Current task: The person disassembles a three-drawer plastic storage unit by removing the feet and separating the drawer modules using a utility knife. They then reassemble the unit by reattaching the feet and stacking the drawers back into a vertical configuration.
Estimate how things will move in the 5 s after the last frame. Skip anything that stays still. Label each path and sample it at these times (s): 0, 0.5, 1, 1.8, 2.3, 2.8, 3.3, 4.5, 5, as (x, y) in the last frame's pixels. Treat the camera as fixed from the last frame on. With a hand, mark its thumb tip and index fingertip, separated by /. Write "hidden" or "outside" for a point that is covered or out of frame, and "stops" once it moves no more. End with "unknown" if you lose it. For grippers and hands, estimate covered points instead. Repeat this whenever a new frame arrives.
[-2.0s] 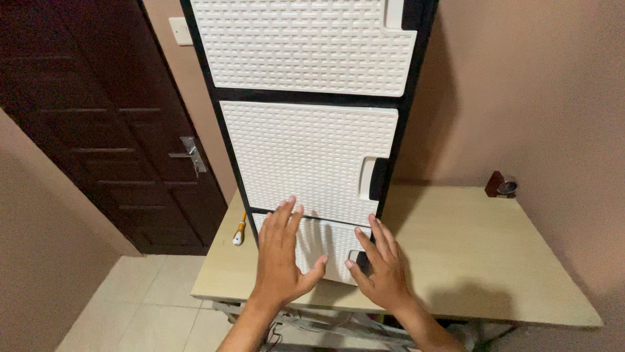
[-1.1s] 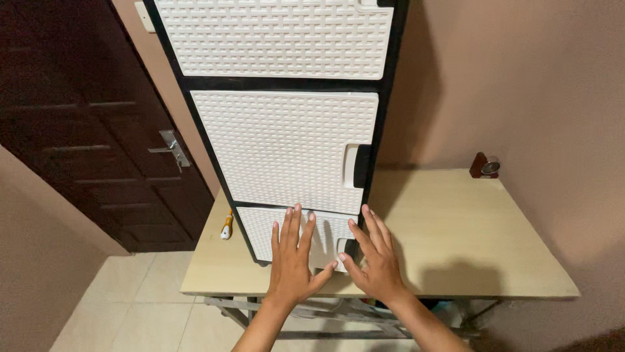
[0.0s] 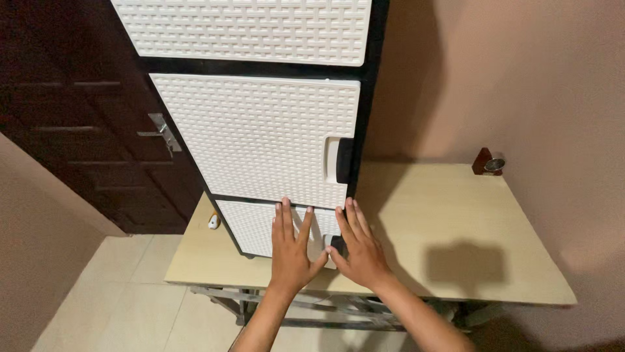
orange and white screwdriver: (214, 219) (214, 219) (214, 219) (213, 221) (242, 266) (310, 317) (339, 321) (343, 279) (334, 292)
left hand: (328, 248)/(309, 207) (327, 243)/(308, 206) (239, 265)/(225, 247) (216, 226)/(210, 225) (256, 302)/(247, 278) (300, 303)/(306, 288) (331, 287)/(340, 286) (302, 292)/(308, 286) (287, 288)/(296, 276)
right hand: (328, 248)/(340, 207) (328, 245)/(340, 204) (332, 270)/(338, 249) (277, 299)/(285, 280) (262, 284)/(265, 256) (318, 304)/(301, 302) (343, 295)/(326, 291) (354, 287)/(347, 269) (351, 300)/(334, 282)

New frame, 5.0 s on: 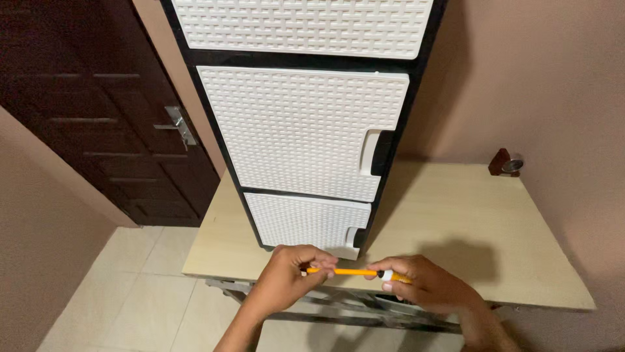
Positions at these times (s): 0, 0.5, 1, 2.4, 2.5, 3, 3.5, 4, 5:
orange and white screwdriver: (376, 274) (370, 274) (372, 268) (379, 269) (390, 263) (441, 246) (469, 248) (469, 252) (435, 248)
left hand: (326, 272)/(333, 260) (343, 237)/(346, 227) (348, 234)/(351, 224) (341, 232)/(347, 221) (329, 239)/(329, 225) (265, 251)/(261, 240) (235, 235)/(225, 225) (245, 218)/(235, 206) (222, 152)/(221, 130)
right hand: (385, 285)/(367, 269) (368, 285)/(357, 267) (360, 272)/(359, 246) (387, 273)/(379, 261) (394, 269)/(388, 256) (443, 254)/(443, 249) (465, 253)/(471, 251) (457, 261)/(465, 256) (379, 209)/(383, 185)

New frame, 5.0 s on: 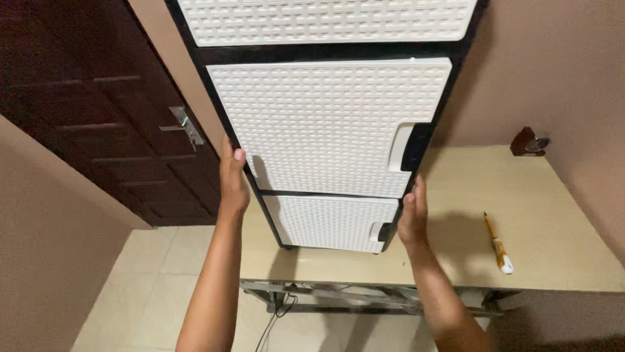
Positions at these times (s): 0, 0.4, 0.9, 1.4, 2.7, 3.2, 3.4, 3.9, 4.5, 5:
black plastic storage cabinet with white doors: (325, 132) (331, 129) (331, 120) (305, 82) (256, 131) (258, 131) (257, 134) (253, 138) (253, 139) (235, 135)
left hand: (239, 150)/(234, 124) (265, 148)/(257, 120) (275, 158)/(261, 132) (292, 167)/(257, 148) (289, 177)/(247, 207) (293, 170)/(245, 203) (293, 171)/(245, 203) (285, 167)/(241, 200) (291, 161)/(244, 190) (298, 163)/(240, 180)
right hand: (410, 197)/(410, 169) (402, 162)/(415, 144) (408, 141)/(415, 126) (384, 67)/(396, 51) (281, 86)/(294, 75) (286, 91)/(300, 82) (284, 93)/(298, 86) (278, 92)/(290, 88) (280, 90)/(289, 85) (286, 104)/(281, 81)

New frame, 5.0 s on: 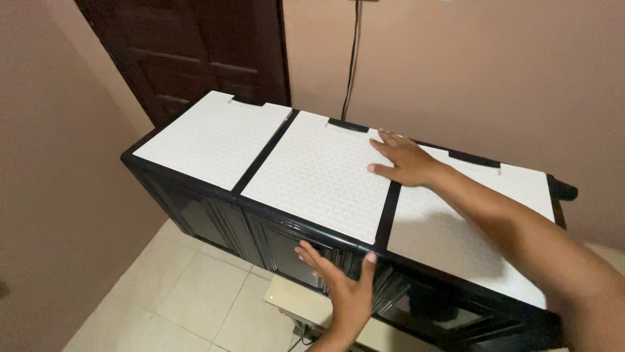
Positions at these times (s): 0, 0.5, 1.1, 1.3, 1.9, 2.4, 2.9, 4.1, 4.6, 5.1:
left hand: (370, 251)/(300, 242) (408, 284)/(399, 249) (510, 348)/(533, 293) outside/(546, 299) outside/(553, 305) outside/(553, 301) (558, 293)/(552, 286) (574, 349)/(531, 313) (572, 347)/(524, 312) (575, 348)/(516, 312)
right hand: (371, 169)/(372, 140) (445, 288)/(429, 238) outside/(573, 335) outside outside outside outside outside outside outside

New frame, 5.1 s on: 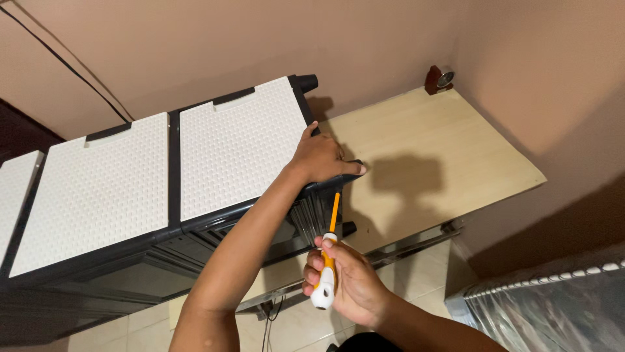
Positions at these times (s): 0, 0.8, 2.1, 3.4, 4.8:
orange and white screwdriver: (330, 241) (338, 242) (355, 247) (357, 241) (356, 241)
left hand: (363, 173)/(330, 175) (361, 168)/(332, 170) (361, 172)/(333, 167) (356, 174)/(333, 170) (353, 161)/(337, 165)
right hand: (328, 244)/(317, 246) (334, 248)/(325, 247) (355, 254)/(342, 250) (358, 244)/(347, 249) (349, 245)/(347, 248)

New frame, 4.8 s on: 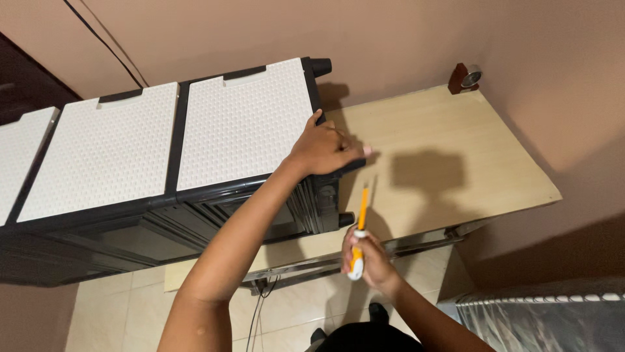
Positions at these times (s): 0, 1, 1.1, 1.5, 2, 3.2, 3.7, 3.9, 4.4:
orange and white screwdriver: (360, 233) (384, 157) (383, 157) (384, 155) (385, 155) (445, 190) (458, 187) (463, 186) (419, 202)
black plastic cabinet foot: (354, 162) (353, 163) (352, 163) (352, 163) (353, 160) (420, 196) (448, 193) (450, 189) (454, 188)
left hand: (368, 151)/(350, 153) (330, 188)/(309, 134) (329, 188)/(308, 136) (329, 187)/(308, 136) (328, 186)/(307, 135) (324, 182)/(304, 132) (324, 184)/(305, 134) (324, 184)/(305, 134) (331, 184)/(304, 135)
right hand: (352, 236)/(350, 238) (363, 153)/(360, 153) (364, 153)/(362, 155) (364, 153)/(364, 156) (366, 152)/(366, 158) (425, 191)/(432, 194) (439, 194)/(458, 189) (440, 193)/(458, 190) (401, 204)/(402, 197)

